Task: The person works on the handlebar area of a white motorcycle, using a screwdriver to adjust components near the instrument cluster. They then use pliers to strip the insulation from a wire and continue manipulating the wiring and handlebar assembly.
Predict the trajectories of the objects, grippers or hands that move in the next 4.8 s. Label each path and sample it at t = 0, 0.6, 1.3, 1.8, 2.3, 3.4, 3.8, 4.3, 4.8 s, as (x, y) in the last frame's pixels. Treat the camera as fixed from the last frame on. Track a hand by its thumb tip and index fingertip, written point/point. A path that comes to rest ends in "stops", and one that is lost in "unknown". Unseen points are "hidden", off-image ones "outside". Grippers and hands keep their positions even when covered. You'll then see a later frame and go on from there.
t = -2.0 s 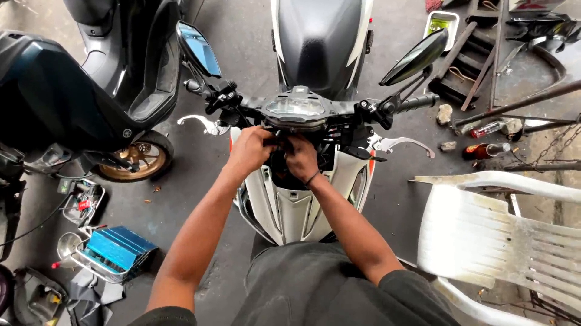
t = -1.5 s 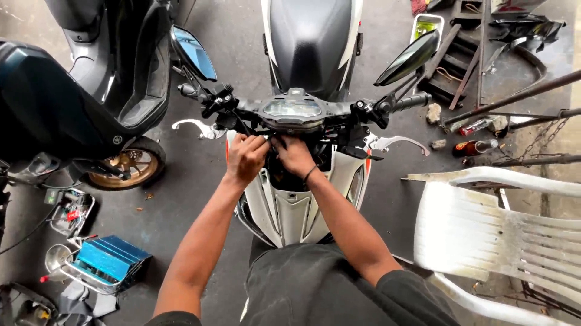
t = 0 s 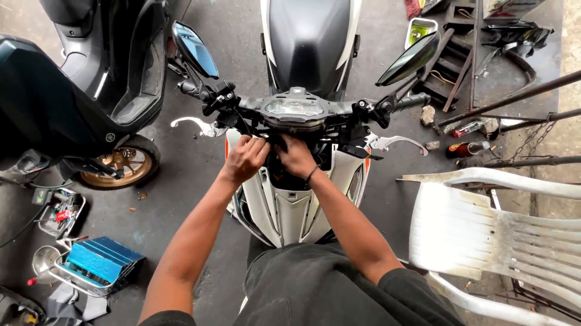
right hand: (275, 143)/(270, 134) (281, 143)/(276, 138) (271, 143)/(272, 135) (278, 144)/(274, 134) (276, 145)/(277, 136) (277, 140)/(282, 145) (281, 146)/(282, 137) (278, 154)/(278, 136) (282, 150)/(276, 136)

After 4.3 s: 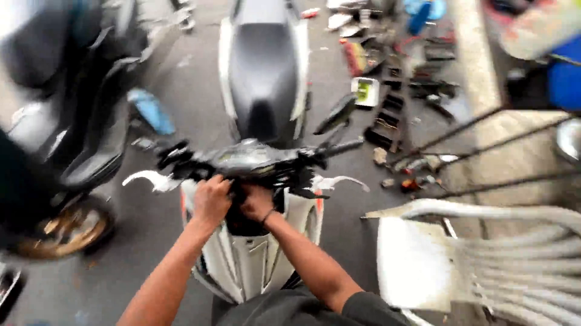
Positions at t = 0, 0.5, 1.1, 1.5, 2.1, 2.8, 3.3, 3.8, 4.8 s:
left hand: (227, 193)/(227, 192) (213, 193)/(219, 198) (232, 192)/(222, 198) (221, 199)/(221, 199) (220, 191)/(220, 193) (215, 192)/(221, 192) (229, 185)/(226, 191) (233, 182)/(236, 177) (232, 178)/(233, 180)
right hand: (237, 205)/(236, 187) (240, 200)/(233, 188) (235, 194)/(233, 188) (234, 193)/(234, 190) (234, 193)/(232, 189) (238, 197)/(233, 190) (236, 190)/(236, 185) (239, 194)/(237, 201) (234, 192)/(229, 192)

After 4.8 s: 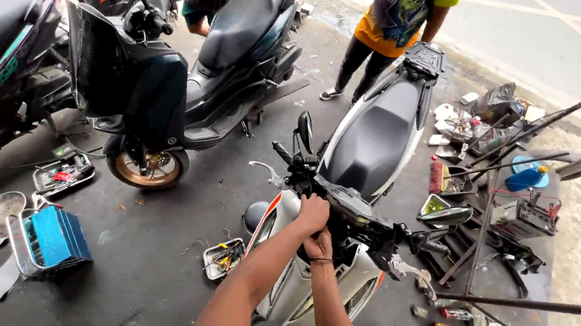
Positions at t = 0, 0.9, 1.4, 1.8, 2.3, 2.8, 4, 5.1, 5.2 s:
left hand: (322, 211)/(322, 213) (317, 205)/(319, 204) (317, 208)/(315, 212) (321, 208)/(313, 211) (313, 212)/(313, 216) (311, 206)/(313, 213) (306, 213)/(305, 212) stops
right hand: (322, 223)/(318, 220) (320, 228)/(308, 216) (322, 240)/(315, 236) (324, 239)/(317, 237) (322, 235)/(315, 235) (321, 238)/(314, 237) (324, 231)/(317, 228) (320, 209)/(319, 206) (321, 209)/(320, 207)

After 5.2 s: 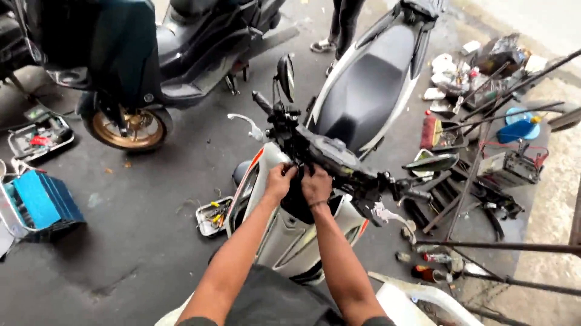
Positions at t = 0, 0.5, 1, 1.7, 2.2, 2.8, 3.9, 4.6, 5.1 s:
small metal hex key: (290, 168) hidden hidden (308, 158) hidden hidden (297, 167) (297, 167) hidden
left hand: (295, 166)/(295, 167) (300, 201)/(306, 191) (310, 185)/(311, 175) (305, 162)/(306, 158) (311, 176)/(311, 176) (295, 197)/(294, 198) (289, 172)/(292, 175) (288, 172)/(289, 174) (294, 172)/(297, 174)
right hand: (309, 164)/(308, 162) (313, 181)/(298, 174) (322, 174)/(309, 172) (317, 165)/(310, 149) (320, 170)/(313, 158) (298, 202)/(293, 204) (301, 171)/(297, 166) stops

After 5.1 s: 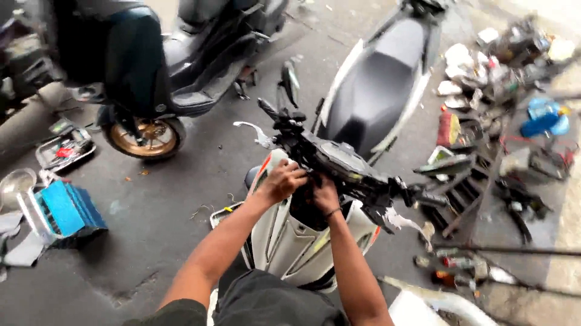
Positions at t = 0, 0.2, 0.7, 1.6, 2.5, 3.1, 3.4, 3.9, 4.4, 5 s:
left hand: (302, 178)/(305, 181) (302, 177)/(303, 180) (303, 173)/(303, 179) (301, 175)/(303, 179) (300, 170)/(300, 175) (302, 181)/(303, 184) (295, 174)/(299, 174) (302, 169)/(302, 173) (303, 171)/(303, 173) (299, 167)/(300, 164)
right hand: (310, 176)/(306, 176) (307, 177)/(307, 175) (313, 175)/(309, 173) (311, 178)/(306, 175) (244, 97)/(251, 80) (233, 117)/(242, 114) (311, 182)/(314, 173) (314, 177)/(314, 171) (310, 173)/(309, 169) (307, 172)/(305, 170)

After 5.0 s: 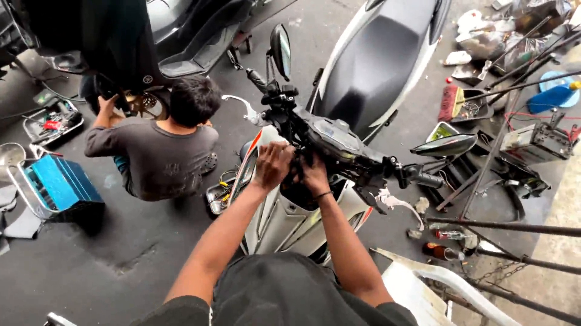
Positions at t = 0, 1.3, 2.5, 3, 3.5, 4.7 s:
left hand: (292, 151)/(293, 148) (299, 157)/(291, 150) (296, 159)/(282, 153) (294, 158)/(284, 148) (298, 152)/(289, 147) (295, 156)/(286, 152)

